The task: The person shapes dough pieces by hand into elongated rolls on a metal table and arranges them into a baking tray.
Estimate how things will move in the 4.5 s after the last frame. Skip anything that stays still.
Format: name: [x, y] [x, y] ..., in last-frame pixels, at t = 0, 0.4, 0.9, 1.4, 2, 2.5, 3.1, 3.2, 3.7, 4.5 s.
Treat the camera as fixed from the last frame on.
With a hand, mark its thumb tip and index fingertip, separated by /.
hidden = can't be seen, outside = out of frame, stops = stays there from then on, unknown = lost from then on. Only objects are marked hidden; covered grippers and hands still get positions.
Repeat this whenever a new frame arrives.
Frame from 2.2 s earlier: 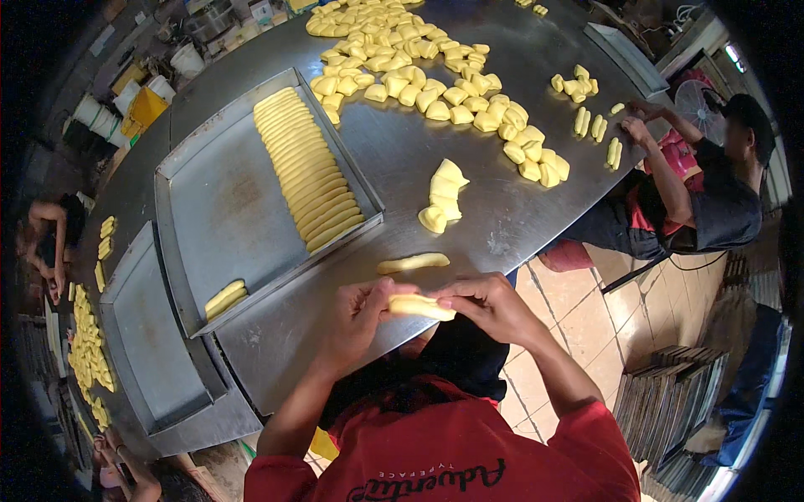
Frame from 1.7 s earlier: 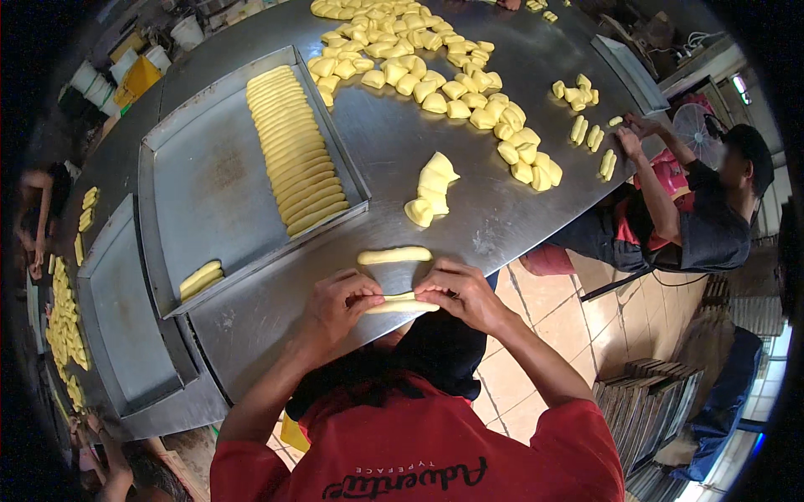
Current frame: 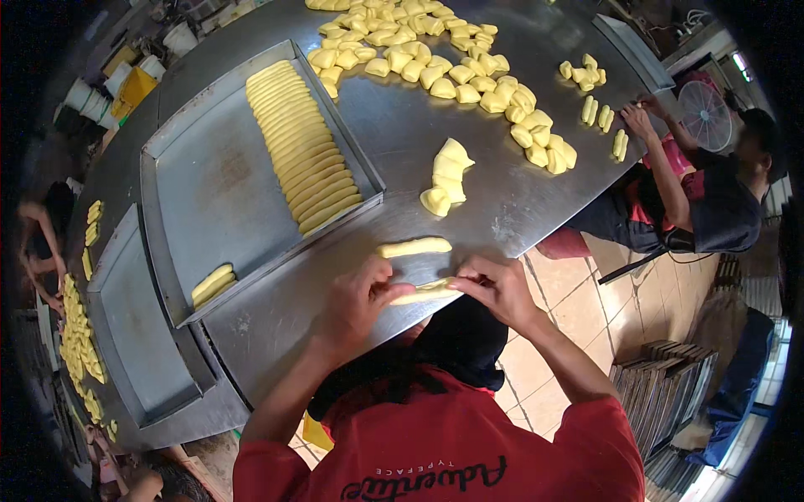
yellow dough roll: [423, 292] [421, 292] [421, 288] [420, 285] [417, 278] [410, 259] [405, 248] stops
yellow dough piece: [435, 202] [435, 202] [435, 202] [435, 202] [435, 202] [435, 202] [435, 202] [435, 202] [432, 200] [421, 268]
left hand: [414, 299]/[388, 282] [412, 282]/[382, 271] [417, 282]/[376, 264] [403, 279]/[366, 268] [385, 271]/[364, 269] [384, 273]/[384, 255] [380, 256]/[381, 236] [376, 257]/[377, 237] [446, 284]/[438, 236] [417, 279]/[413, 247]
right hand: [448, 290]/[468, 281] [438, 270]/[467, 264] [431, 278]/[465, 264] [438, 280]/[472, 269] [447, 264]/[472, 259] [439, 268]/[434, 250] [443, 249]/[426, 223] [450, 246]/[431, 223] [427, 212]/[430, 188] [422, 293]/[420, 246]

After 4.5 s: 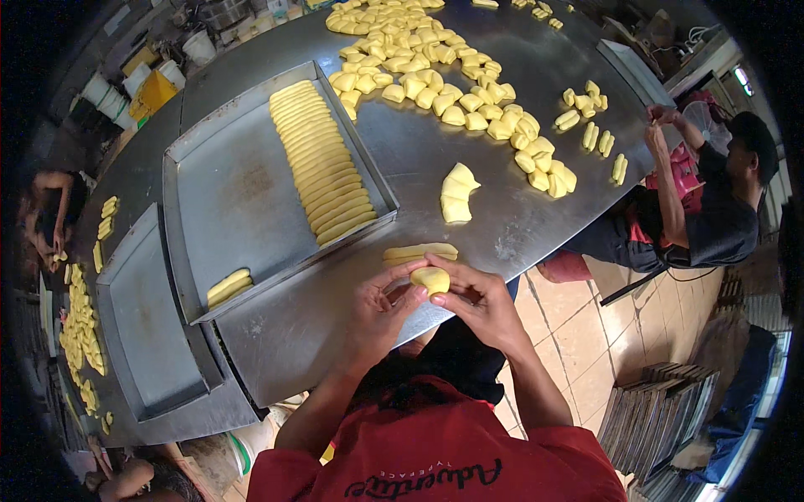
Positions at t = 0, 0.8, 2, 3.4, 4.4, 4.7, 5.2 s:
yellow dough piece: [430, 281] [416, 294] [425, 312] [427, 303] stops
left hand: [426, 290]/[423, 262] [411, 290]/[417, 274] [414, 308]/[412, 302] [405, 303]/[383, 290] [414, 295]/[387, 283] [426, 293]/[391, 275] [419, 290]/[384, 271]
right hand: [429, 304]/[429, 261] [436, 293]/[432, 278] [433, 308]/[433, 298] [461, 300]/[471, 293] [446, 287]/[471, 283] [437, 297]/[467, 289] [434, 288]/[466, 280]

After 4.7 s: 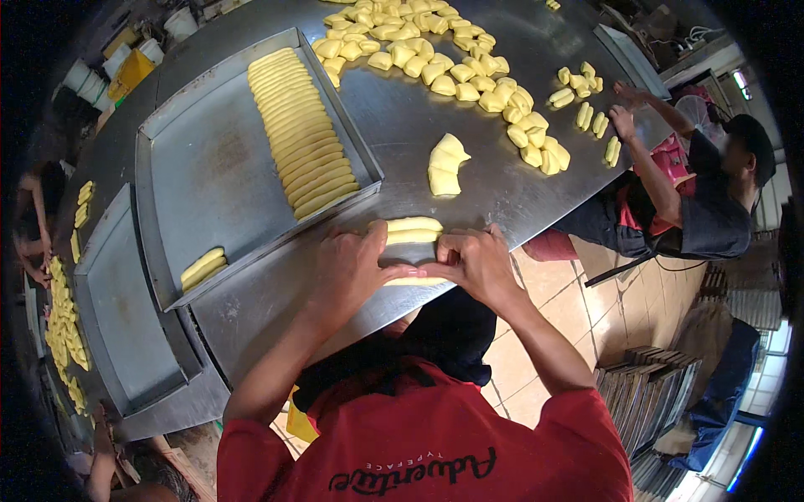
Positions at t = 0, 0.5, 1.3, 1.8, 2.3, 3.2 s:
yellow dough piece: [413, 281] [412, 275] [409, 268] [410, 266] [408, 266] [408, 246]
left hand: [412, 270]/[374, 250] [404, 267]/[366, 246] [382, 263]/[348, 255] [371, 242]/[378, 214] [383, 276]/[383, 260] [381, 236]/[377, 221]
right hand: [423, 274]/[455, 266] [420, 264]/[454, 256] [434, 251]/[466, 248] [439, 235]/[427, 210] [441, 271]/[436, 258] [429, 231]/[435, 213]

